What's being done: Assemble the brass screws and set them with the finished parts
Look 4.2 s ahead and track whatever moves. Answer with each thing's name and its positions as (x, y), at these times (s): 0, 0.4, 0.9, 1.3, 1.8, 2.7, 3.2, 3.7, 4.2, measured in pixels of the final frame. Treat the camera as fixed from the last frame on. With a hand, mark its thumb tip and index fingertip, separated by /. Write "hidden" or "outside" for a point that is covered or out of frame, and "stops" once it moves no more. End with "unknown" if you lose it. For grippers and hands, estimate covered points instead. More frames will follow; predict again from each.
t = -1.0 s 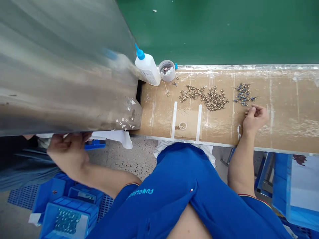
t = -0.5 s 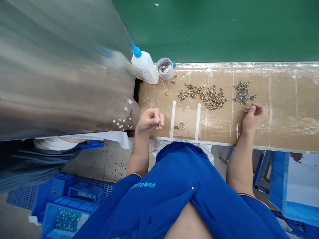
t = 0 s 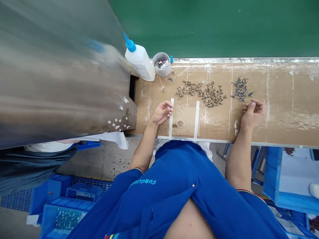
small blue and metal part: (169, 110) (177, 113) (178, 112) stops
thin applicator stick: (180, 125) (182, 123) (180, 121) (181, 120) (190, 110) (185, 110) (185, 110) (182, 122) (180, 124)
left hand: (171, 109)/(170, 108) (180, 114)/(178, 113) (180, 112)/(179, 111) (184, 115)/(181, 113) stops
right hand: (253, 105)/(252, 103) (182, 123)/(182, 122) (179, 121)/(177, 123) (181, 120)/(182, 123) (191, 107)/(190, 109) (186, 108)/(185, 110) (186, 109)/(186, 111) (183, 125)/(182, 126) (180, 100)/(178, 100)

